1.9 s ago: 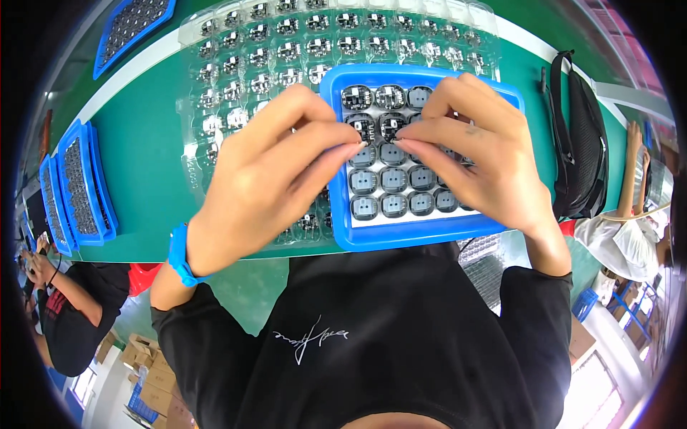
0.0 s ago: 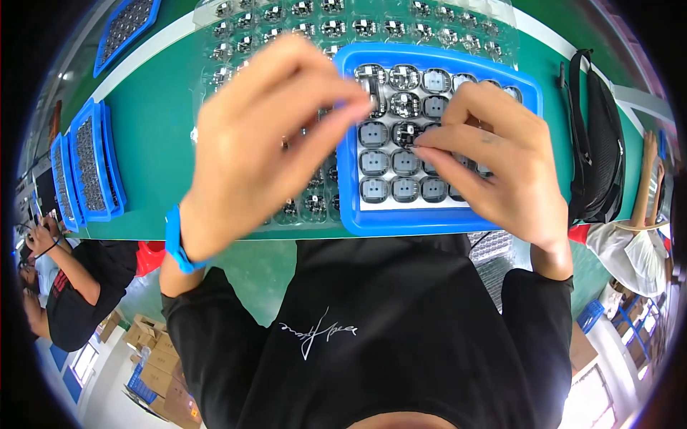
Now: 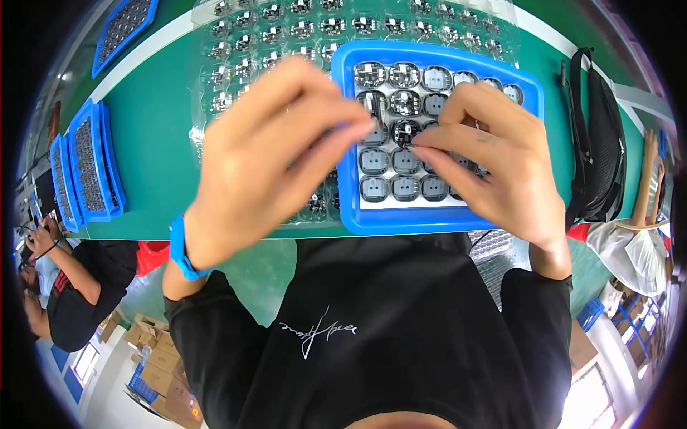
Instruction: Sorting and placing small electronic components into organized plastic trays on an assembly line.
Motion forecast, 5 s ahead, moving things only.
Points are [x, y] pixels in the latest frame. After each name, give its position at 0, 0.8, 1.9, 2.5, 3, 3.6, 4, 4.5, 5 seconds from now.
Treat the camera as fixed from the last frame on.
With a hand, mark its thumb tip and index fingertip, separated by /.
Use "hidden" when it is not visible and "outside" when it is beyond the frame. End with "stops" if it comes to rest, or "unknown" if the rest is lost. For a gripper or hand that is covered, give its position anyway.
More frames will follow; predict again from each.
small round circuit board: [376, 112] [376, 128] [369, 130] stops
small round circuit board: hidden hidden [382, 154] [371, 158] [376, 154] [370, 160] stops
small round circuit board: hidden hidden [419, 168] [401, 159] stops
small round circuit board: hidden hidden hidden hidden hidden hidden [516, 47] [401, 182] [401, 179]
left hand: [350, 122]/[356, 105] [359, 151]/[369, 133] [355, 160]/[366, 148] [354, 179]/[365, 166] [360, 180]/[371, 164] [464, 12]/outside [488, 12]/[471, 1] [350, 209]/[359, 197] [354, 206]/[367, 193]
right hand: [430, 156]/[429, 138] [421, 148]/[418, 134] [444, 180]/[444, 166] [420, 171]/[418, 160] [417, 171]/[420, 161] [496, 25]/[495, 18] [525, 68]/[525, 57] [423, 203]/[420, 193] [424, 201]/[418, 188]

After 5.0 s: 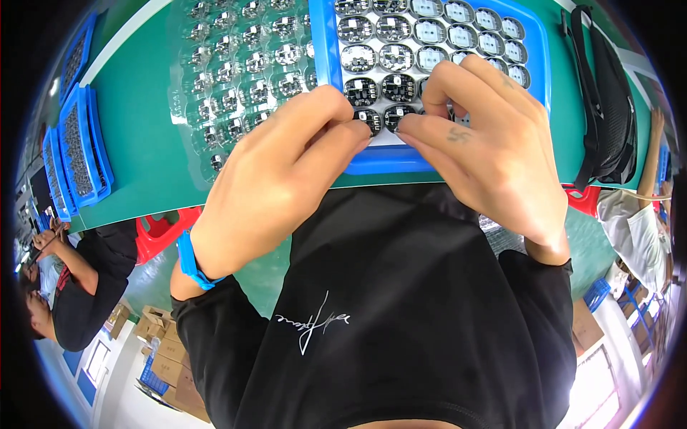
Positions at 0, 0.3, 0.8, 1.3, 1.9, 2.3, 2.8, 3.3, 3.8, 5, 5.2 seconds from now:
small round circuit board: hidden hidden hidden hidden hidden hidden outside outside [430, 8] [423, 8] [423, 8]
small round circuit board: hidden hidden hidden hidden hidden hidden outside outside [458, 10] [452, 15] [452, 15]
left hand: [347, 150]/[360, 131] [340, 159]/[358, 128] [342, 164]/[361, 136] [376, 140]/[389, 117] [368, 138]/[389, 124] [372, 139]/[390, 115] outside outside [415, 13]/outside outside outside
right hand: [427, 144]/[419, 126] [424, 144]/[417, 126] [427, 145]/[410, 124] [500, 103]/[508, 91] [506, 93]/[512, 88] [511, 89]/[516, 83] outside outside [480, 22]/[483, 11] outside outside

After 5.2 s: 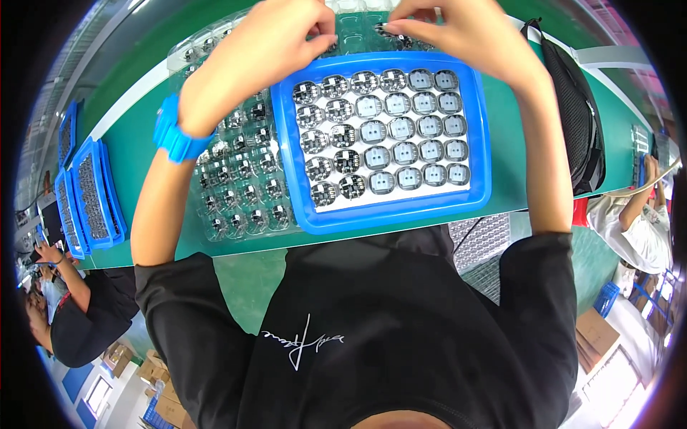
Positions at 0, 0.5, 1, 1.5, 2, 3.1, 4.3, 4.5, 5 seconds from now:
blue plastic tray: [384, 136] [384, 136] [384, 136] [384, 136] [384, 136] [384, 136] [384, 136] [384, 136] [379, 183]
small round circuit board: [310, 116] [310, 116] [310, 116] [310, 116] [310, 116] hidden hidden hidden [309, 163]
small round circuit board: [339, 110] [339, 110] [339, 110] [339, 110] [339, 110] hidden hidden hidden [337, 159]
small round circuit board: [313, 140] [313, 140] [313, 140] [313, 140] [313, 140] hidden hidden hidden [312, 188]
small round circuit board: [342, 135] [342, 135] [342, 135] [342, 135] [342, 135] [342, 135] [342, 135] [342, 135] [339, 184]
small round circuit board: [319, 168] [319, 168] [319, 168] [319, 168] [319, 168] [319, 168] [319, 168] [319, 168] [316, 213]
small round circuit board: [347, 161] [347, 161] [347, 161] [347, 161] [347, 161] [347, 161] [347, 161] [347, 161] [343, 209]
small round circuit board: [324, 193] [324, 193] [324, 193] [324, 193] [324, 193] [324, 193] [324, 193] [324, 193] [321, 238]
small round circuit board: [352, 186] [352, 186] [352, 186] [352, 186] [352, 186] [352, 186] [352, 186] [352, 186] [348, 232]
small round circuit board: [364, 83] [364, 83] [364, 83] [364, 83] [364, 83] [364, 83] [364, 83] [364, 83] [364, 129]
small round circuit board: [393, 80] [393, 80] [393, 80] [393, 80] [393, 80] [393, 80] [393, 80] [393, 80] [393, 126]
small round circuit board: [331, 45] [379, 104] [376, 105] [374, 107] [374, 107] [374, 107] [374, 107] [374, 107] [367, 153]
small round circuit board: [382, 30] [397, 104] [397, 104] [402, 105] [402, 105] [402, 105] [402, 105] [402, 105] [396, 151]
small round circuit board: hidden [409, 41] [409, 41] [409, 41] [415, 31] [379, 130] [379, 133] [379, 133] [369, 180]
small round circuit board: hidden [432, 42] [432, 42] [432, 42] [443, 34] [402, 129] [401, 130] [409, 132] [398, 177]
left hand: [338, 41]/[326, 37] [364, 116]/[367, 102] [371, 119]/[366, 107] [409, 53]/[389, 43] [412, 33]/[405, 26] [359, 148]/[365, 135] [364, 135]/[365, 125] [350, 116]/[348, 93] [280, 147]/[275, 116]
right hand: [409, 34]/[405, 24] [417, 117]/[416, 102] [416, 116]/[418, 104] [462, 46]/[459, 31] [455, 43]/[457, 41] [420, 143]/[419, 127] [423, 133]/[418, 118] [484, 95]/[482, 77] [471, 144]/[478, 105]

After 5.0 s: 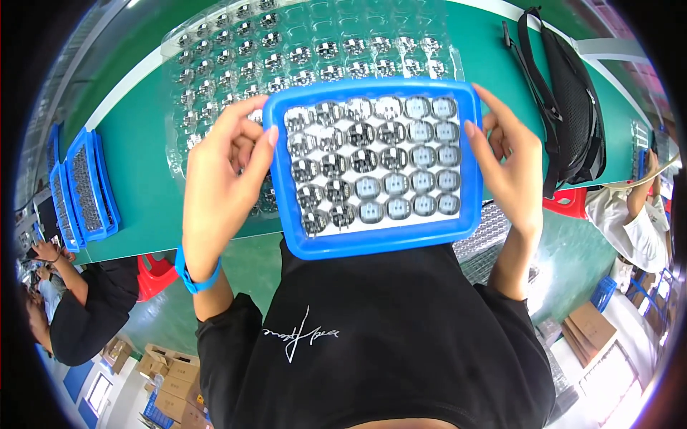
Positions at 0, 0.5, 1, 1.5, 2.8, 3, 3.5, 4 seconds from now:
small round circuit board: [327, 49] [327, 49] [335, 169] [366, 192] stops
small round circuit board: [354, 46] [354, 46] [405, 165] [393, 189] stops
small round circuit board: hidden hidden hidden hidden hidden [361, 44] [368, 205] [370, 204]
small round circuit board: hidden hidden hidden hidden hidden [415, 68] [397, 213] [395, 214]
left hand: [273, 130]/[267, 100] [290, 56]/[289, 42] [312, 182]/[321, 167] [348, 214]/[363, 202] [359, 37]/[349, 33] [356, 59]/[349, 49] [348, 237]/[361, 230] [351, 231]/[363, 224]
right hand: [468, 126]/[474, 88] [343, 47]/[356, 42] [423, 176]/[421, 162] [413, 208]/[411, 198] [393, 38]/[398, 31] [428, 83]/[428, 70] [413, 230]/[413, 221] [411, 228]/[410, 217]

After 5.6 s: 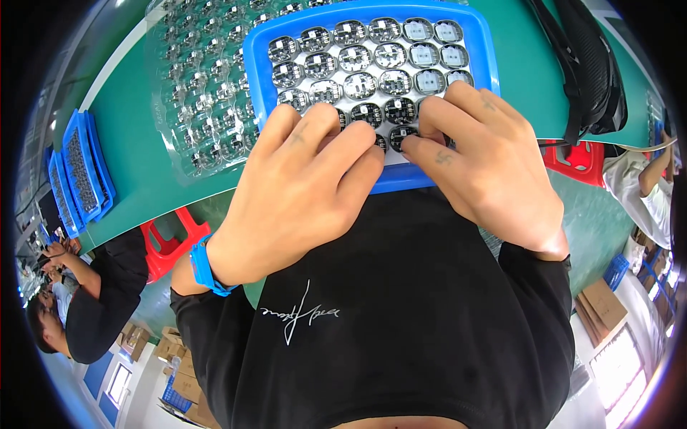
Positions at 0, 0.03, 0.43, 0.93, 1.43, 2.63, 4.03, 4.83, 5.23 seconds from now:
small round circuit board: hidden hidden hidden hidden outside [414, 31] stops
small round circuit board: hidden hidden hidden hidden outside [443, 30] stops
left hand: [346, 174]/[367, 154] [346, 173]/[367, 154] [357, 167]/[368, 147] [385, 126]/[394, 101] outside [398, 16]/[395, 1] [418, 69]/[421, 54] outside outside
right hand: [428, 162]/[418, 145] [429, 162]/[418, 145] [429, 160]/[420, 145] [498, 37]/[499, 31] outside [457, 28]/[450, 9] [476, 76]/[477, 59] outside outside

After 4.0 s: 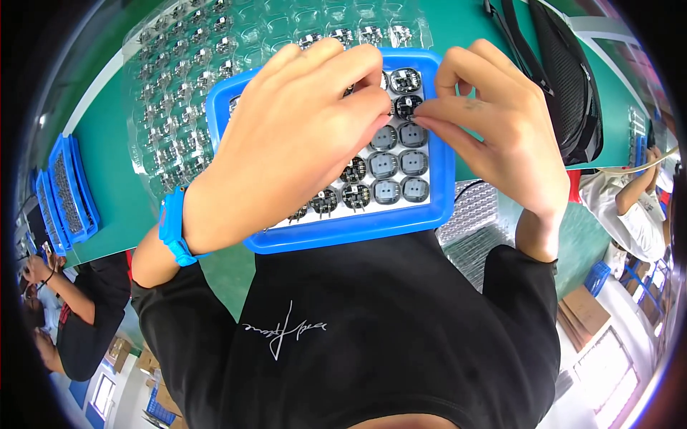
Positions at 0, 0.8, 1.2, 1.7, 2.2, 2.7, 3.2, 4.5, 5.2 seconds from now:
small round circuit board: [296, 212] [296, 212] [296, 212] [296, 212] [296, 212] [296, 212] [296, 212] hidden [266, 214]
small round circuit board: [324, 201] [324, 201] [324, 201] [324, 201] [324, 201] [324, 201] [324, 201] hidden [294, 207]
small round circuit board: [355, 195] [355, 195] [355, 195] [355, 195] [355, 195] [355, 195] [355, 195] hidden [322, 201]
small round circuit board: hidden [310, 43] [309, 37] [385, 135] [387, 134] [380, 136] stops
small round circuit board: hidden [337, 39] [336, 34] [411, 135] stops
small round circuit board: hidden hidden hidden [369, 34] [369, 34] [372, 30] [374, 24] [382, 159] [382, 168]
small round circuit board: hidden hidden hidden [400, 35] [400, 35] [400, 35] [406, 23] [410, 159] [411, 163]
left hand: [371, 122]/[372, 109] [325, 42]/[311, 29] [307, 42]/[294, 31] [365, 162]/[375, 149] [367, 157]/[377, 146] [369, 53]/[364, 37] [384, 21]/[374, 9] [361, 180]/[374, 175] [217, 130]/[198, 106]
right hand: [432, 124]/[432, 109] [386, 33]/[387, 27] [368, 36]/[366, 25] [431, 163]/[429, 147] [431, 154]/[432, 138] [443, 67]/[442, 47] [434, 27]/[429, 22] [422, 177]/[430, 167] [443, 150]/[443, 96]

